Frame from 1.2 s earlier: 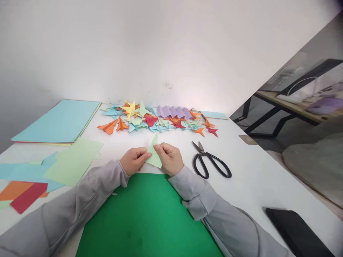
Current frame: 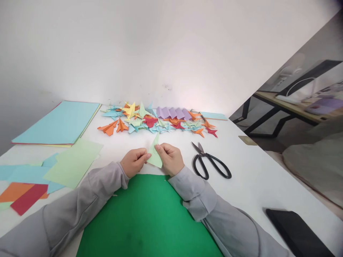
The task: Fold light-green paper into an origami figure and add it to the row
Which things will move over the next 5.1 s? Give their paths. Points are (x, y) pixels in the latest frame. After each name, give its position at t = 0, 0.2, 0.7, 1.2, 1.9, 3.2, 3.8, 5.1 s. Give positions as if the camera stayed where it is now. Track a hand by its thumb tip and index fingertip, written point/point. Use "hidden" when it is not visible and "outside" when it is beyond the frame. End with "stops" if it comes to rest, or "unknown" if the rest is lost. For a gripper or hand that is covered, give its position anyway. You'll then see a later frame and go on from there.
folded light-green origami paper: (155, 155) (155, 155) (150, 154) (145, 146) (143, 151) (152, 162) (155, 159) (152, 174)
left hand: (152, 155)/(144, 162) (151, 154)/(143, 164) (150, 150)/(144, 157) (149, 150)/(148, 146) (150, 150)/(148, 151) (153, 156)/(142, 168) (152, 156)/(145, 165) (154, 155)/(147, 163)
right hand: (155, 146)/(159, 156) (156, 145)/(159, 156) (154, 147)/(156, 160) (150, 153)/(151, 158) (149, 154)/(152, 160) (153, 147)/(159, 162) (157, 144)/(160, 158) (144, 162)/(153, 170)

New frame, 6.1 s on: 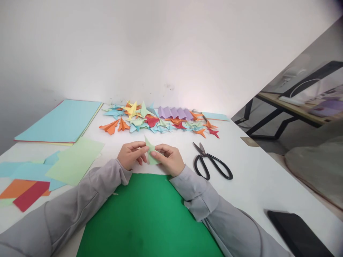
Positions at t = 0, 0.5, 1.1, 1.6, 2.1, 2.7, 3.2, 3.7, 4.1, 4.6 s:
folded light-green origami paper: (151, 153) (152, 151) (150, 160) (149, 160) (150, 160) (149, 156) (150, 155) (152, 151) stops
right hand: (152, 153)/(153, 151) (154, 150)/(153, 148) (152, 153)/(155, 150) (151, 153)/(154, 152) (154, 149)/(154, 151) (156, 150)/(154, 147) (156, 148)/(155, 145) (156, 148)/(155, 142) (153, 150)/(155, 139) (151, 154)/(159, 135)

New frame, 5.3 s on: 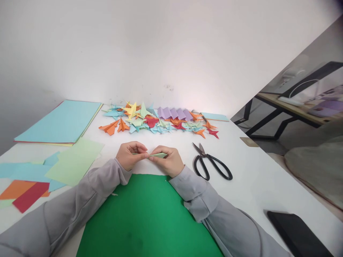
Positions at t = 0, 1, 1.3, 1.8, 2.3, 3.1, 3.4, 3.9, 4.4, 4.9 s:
left hand: (152, 157)/(146, 151) (150, 154)/(145, 149) (151, 155)/(147, 149) (152, 156)/(146, 152) (144, 145)/(141, 144) (147, 146)/(146, 144) (146, 150)/(147, 142) (146, 155)/(147, 154) (147, 160)/(146, 161) (148, 160)/(148, 160)
right hand: (148, 157)/(150, 156) (152, 152)/(149, 154) (149, 156)/(149, 155) (149, 156)/(148, 155) (153, 151)/(153, 149) (159, 145)/(166, 131) (157, 147)/(164, 133) (151, 155)/(153, 146) (149, 158)/(152, 158) (151, 161)/(150, 158)

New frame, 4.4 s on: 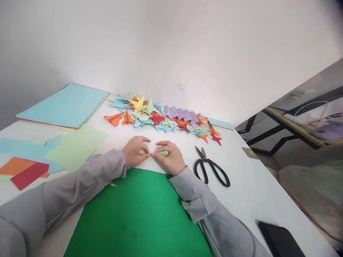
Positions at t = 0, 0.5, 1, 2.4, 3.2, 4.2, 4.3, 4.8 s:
folded light-green origami paper: (159, 152) (154, 155) (151, 155) (154, 155) (154, 156) (156, 157) (157, 156) (153, 157)
right hand: (151, 154)/(154, 155) (153, 156)/(152, 154) (152, 156)/(152, 155) (157, 156)/(152, 156) (156, 158)/(157, 159) (162, 157)/(162, 159) (167, 156)/(167, 159) (155, 157)/(154, 159)

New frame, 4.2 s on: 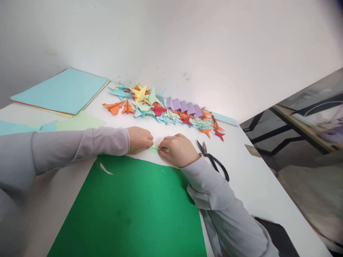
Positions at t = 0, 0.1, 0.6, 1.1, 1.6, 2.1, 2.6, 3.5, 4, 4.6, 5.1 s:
left hand: (147, 147)/(144, 148) (148, 147)/(145, 148) (148, 148)/(145, 148) (142, 144)/(141, 147) (143, 146)/(141, 147) (146, 148)/(140, 150) (143, 147)/(139, 148) (143, 148)/(138, 148) (145, 147)/(139, 147) (143, 146)/(137, 147) (128, 136)/(125, 139)
right hand: (161, 148)/(160, 150) (166, 148)/(166, 151) (153, 147)/(152, 149) (151, 148)/(152, 150) (151, 148)/(152, 151) (151, 147)/(154, 152) (153, 148)/(155, 151) (153, 151)/(155, 153) (152, 152)/(156, 158) stops

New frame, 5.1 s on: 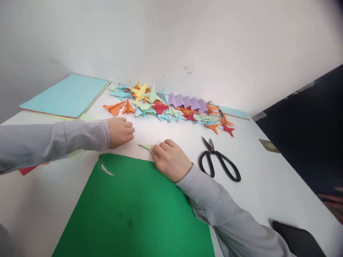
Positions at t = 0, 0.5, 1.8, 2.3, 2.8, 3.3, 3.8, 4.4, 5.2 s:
left hand: (129, 137)/(125, 139) (143, 146)/(137, 147) (142, 149)/(137, 150) (143, 149)/(139, 149) (142, 149)/(136, 149) (134, 143)/(129, 145) (152, 180)/(148, 152) stops

